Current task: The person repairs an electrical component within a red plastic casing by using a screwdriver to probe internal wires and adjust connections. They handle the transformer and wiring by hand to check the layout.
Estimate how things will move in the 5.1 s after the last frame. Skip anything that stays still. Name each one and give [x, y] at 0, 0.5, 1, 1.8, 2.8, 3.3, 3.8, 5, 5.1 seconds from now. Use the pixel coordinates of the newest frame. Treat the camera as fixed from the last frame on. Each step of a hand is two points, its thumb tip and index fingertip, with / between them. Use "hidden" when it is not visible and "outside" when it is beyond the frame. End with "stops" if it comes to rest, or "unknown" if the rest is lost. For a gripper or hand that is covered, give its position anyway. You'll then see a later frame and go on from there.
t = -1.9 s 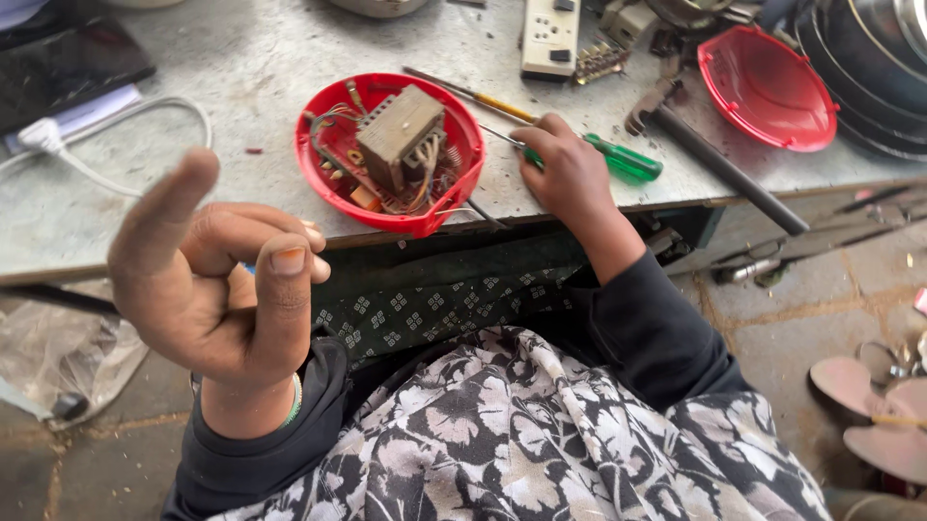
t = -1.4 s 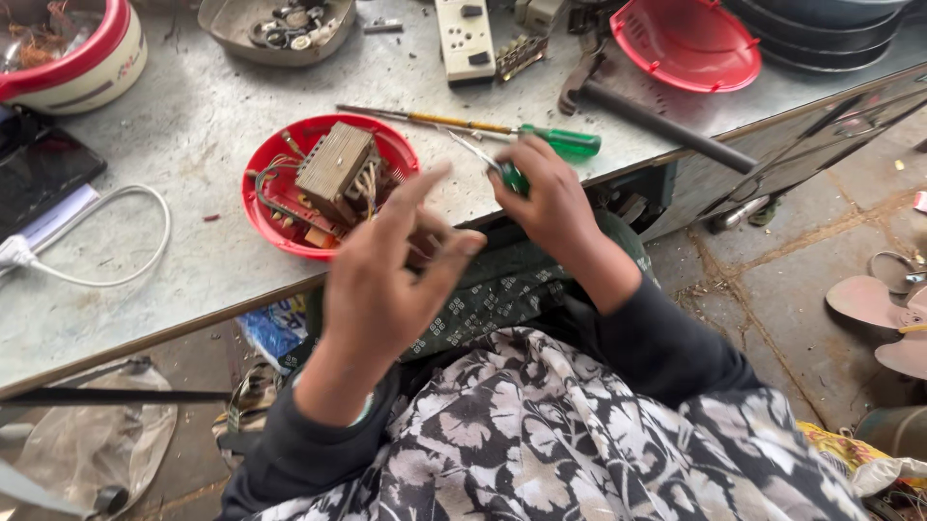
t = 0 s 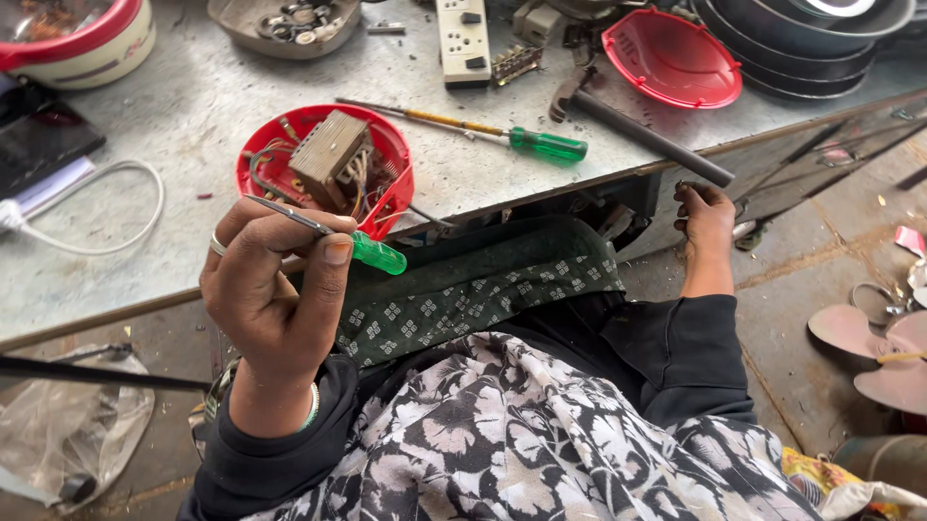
small green-handled screwdriver: [352, 243] [310, 271] [298, 275] [535, 270] [500, 285] [440, 285] [408, 296] [438, 287] [437, 286]
left hand: [340, 231]/[332, 230] [298, 259]/[286, 258] [286, 260]/[275, 267] [540, 255]/[535, 236] [492, 280]/[484, 267] [430, 285]/[419, 271] [399, 299]/[384, 286] [431, 284]/[420, 275] [430, 285]/[419, 275]
right hand: [678, 173]/[676, 170] [660, 159]/[657, 152] [658, 158]/[660, 149] [570, 292]/[563, 237] [503, 306]/[491, 283] [454, 309]/[435, 284] [425, 320]/[404, 295] [450, 311]/[429, 283] [448, 311]/[428, 284]

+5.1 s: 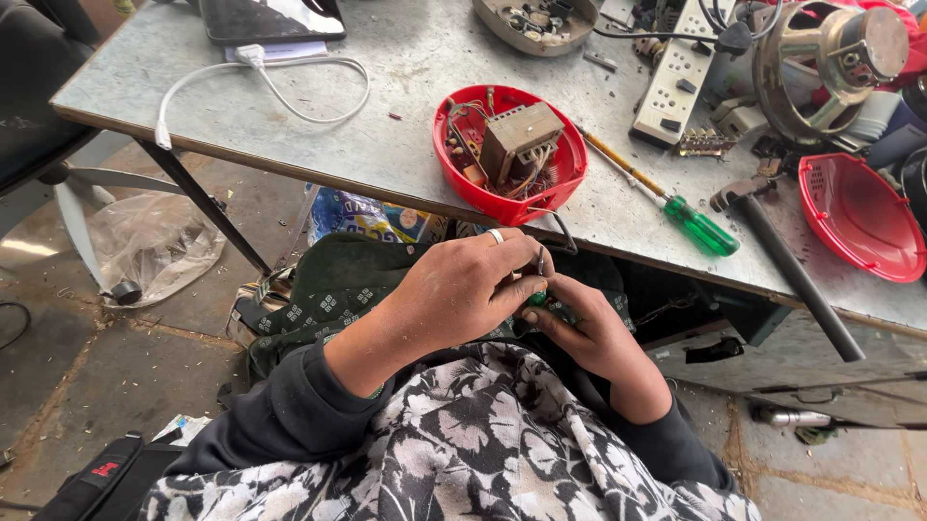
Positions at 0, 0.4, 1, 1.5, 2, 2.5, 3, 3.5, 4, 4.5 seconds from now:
small green-handled screwdriver: [537, 289] [536, 292] [575, 258] [607, 268] [624, 281] [646, 295] [640, 298] [615, 300] [598, 288] [569, 295]
left hand: [543, 283]/[536, 270] [541, 283]/[535, 270] [518, 243]/[516, 217] [511, 215]/[519, 199] [515, 172]/[520, 156] [516, 175]/[509, 116] [533, 188]/[519, 111] [503, 266]/[590, 230] [506, 266]/[587, 243] [500, 258]/[590, 231]
right hand: [527, 319]/[522, 286] [525, 319]/[521, 283] [575, 277]/[572, 244] [604, 282]/[605, 251] [620, 294]/[622, 265] [643, 307]/[646, 281] [637, 308]/[640, 283] [617, 314]/[612, 281] [619, 301]/[586, 271] [590, 305]/[559, 281]

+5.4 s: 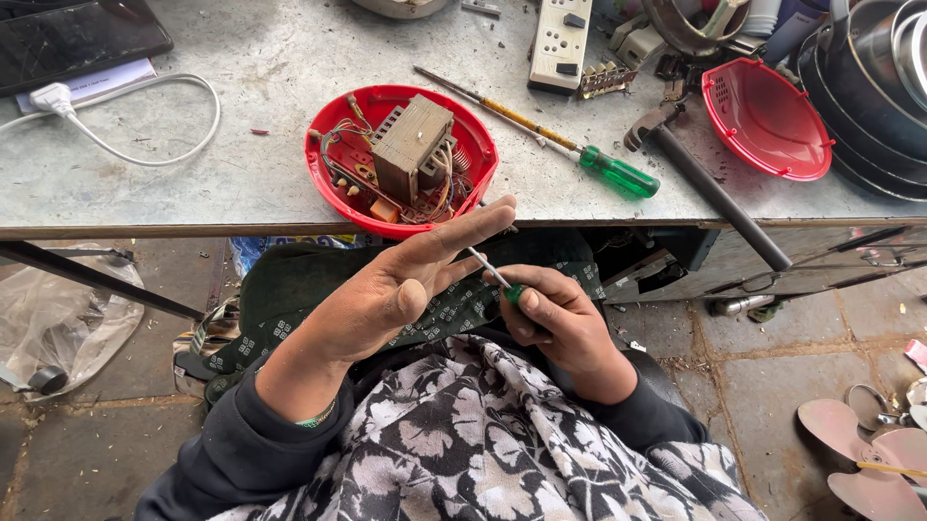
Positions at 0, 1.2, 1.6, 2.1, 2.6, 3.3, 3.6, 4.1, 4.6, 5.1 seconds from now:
small green-handled screwdriver: [508, 287] [521, 281] [521, 286] [596, 205] [567, 166] [547, 160] stops
long screwdriver with yellow shaft and green handle: [540, 130] [540, 130] [540, 130] [540, 130] [540, 130] [540, 130] [572, 124] [614, 216] [569, 237] [839, 234]
left hand: [400, 296]/[497, 217] [412, 294]/[501, 222] [417, 298]/[506, 224] [410, 291]/[439, 190] [388, 222]/[368, 138] [432, 168]/[400, 95] [442, 147]/[419, 87] [444, 160]/[420, 92] [410, 186]/[386, 118] [322, 245]/[310, 176]
right hand: [531, 294]/[497, 274] [542, 290]/[505, 272] [542, 290]/[510, 269] [596, 221]/[595, 185] [558, 189]/[562, 159] [612, 184]/[619, 154] [623, 188]/[635, 159] [652, 293]/[636, 256] [641, 329]/[621, 298] [882, 283]/[840, 232]

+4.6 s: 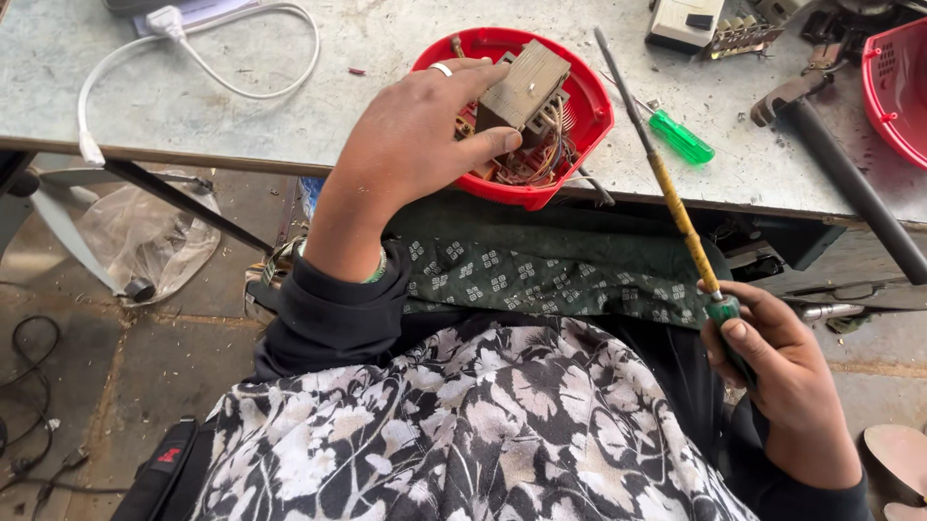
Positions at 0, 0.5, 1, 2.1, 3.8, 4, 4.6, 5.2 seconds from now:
long screwdriver with yellow shaft and green handle: [681, 217] outside outside hidden hidden [730, 303] [774, 271] [765, 253]
red plastic casing with transformer and wiring: [511, 116] [516, 127] [516, 127] [516, 127] [516, 127] [516, 127] [537, 139] [537, 130]
left hand: [513, 142]/[497, 65] [416, 195]/[412, 122] [364, 195]/[352, 107] [434, 181]/[420, 93] [533, 135]/[523, 107] unknown
right hand: [733, 326]/[714, 290] outside outside [790, 383]/[799, 346] [806, 477]/[815, 426] [788, 449]/[788, 393] [812, 397]/[810, 339] [782, 368]/[780, 333]

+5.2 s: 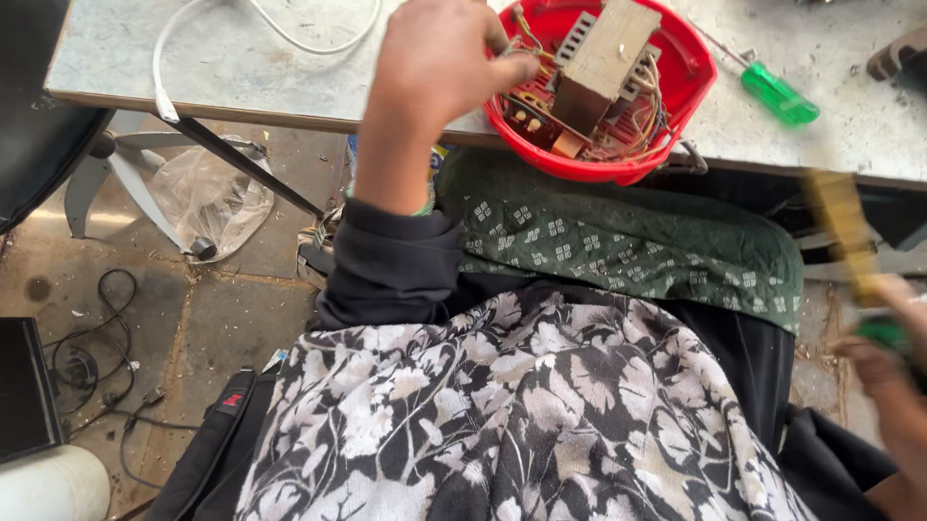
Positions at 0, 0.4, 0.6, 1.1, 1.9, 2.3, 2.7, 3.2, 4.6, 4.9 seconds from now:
long screwdriver with yellow shaft and green handle: [843, 217] [854, 208] [852, 202] [835, 201] [784, 200] [813, 200] [848, 190] [900, 164] [879, 141] [838, 137]
red plastic casing with transformer and wiring: [597, 84] [588, 85] [582, 86] [589, 83] [534, 80] [547, 86] [559, 81] outside [625, 66] [631, 83]
left hand: [528, 58]/[493, 46] [516, 36]/[498, 31] [483, 31]/[489, 10] [517, 7]/outside [445, 13]/[432, 15] [478, 166]/[478, 118] [519, 132]/[509, 106] [773, 10]/outside [762, 172]/[746, 122] [734, 178]/[723, 137]
right hand: [848, 344]/[849, 309] [844, 329]/[865, 287] [852, 336]/[883, 282] [849, 329]/[877, 283] [813, 327]/[837, 277] [834, 327]/[864, 273] [863, 325]/[890, 265] [895, 320]/outside [861, 304]/[892, 248] [822, 296]/[856, 240]

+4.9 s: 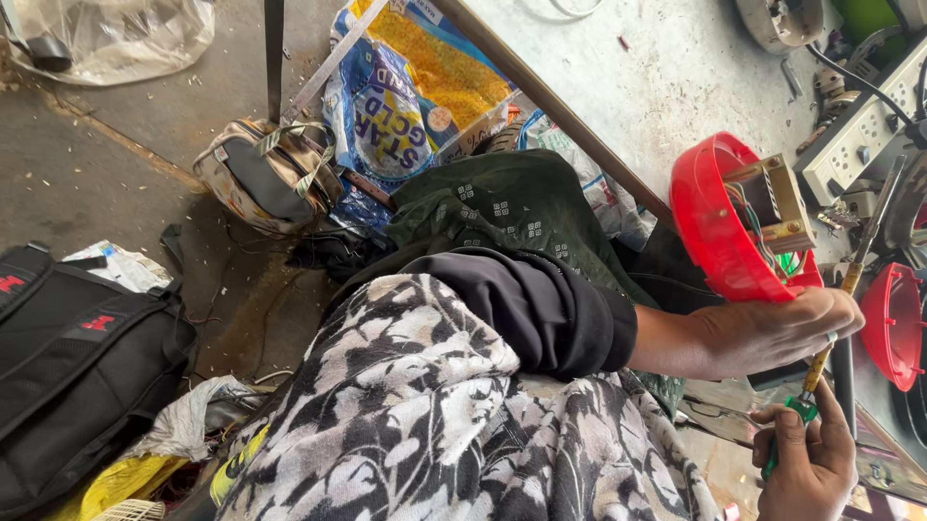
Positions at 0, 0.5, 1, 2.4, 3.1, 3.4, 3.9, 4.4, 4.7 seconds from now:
long screwdriver with yellow shaft and green handle: [834, 321] [851, 329] [810, 374] [753, 372] [819, 343] [722, 401] [702, 373] [705, 364] [665, 330]
red plastic casing with transformer and wiring: [742, 220] [756, 205] [778, 212] [815, 210] [808, 213] [793, 204] [788, 200] [792, 202] [805, 208]
left hand: [800, 321]/[813, 295] [799, 320]/[844, 302] [775, 271]/[816, 250] [747, 327]/[787, 324] [765, 282]/[799, 244] [763, 284]/[759, 241] [756, 269]/[774, 244] [759, 272]/[782, 236] [787, 275]/[802, 230]
right hand: [787, 409]/[810, 382] [796, 424]/[820, 397] [777, 454]/[801, 421] [741, 453]/[761, 422] [809, 428]/[831, 397] [727, 457]/[735, 425] [725, 459]/[730, 422] [730, 449]/[727, 408] [678, 407]/[678, 378]

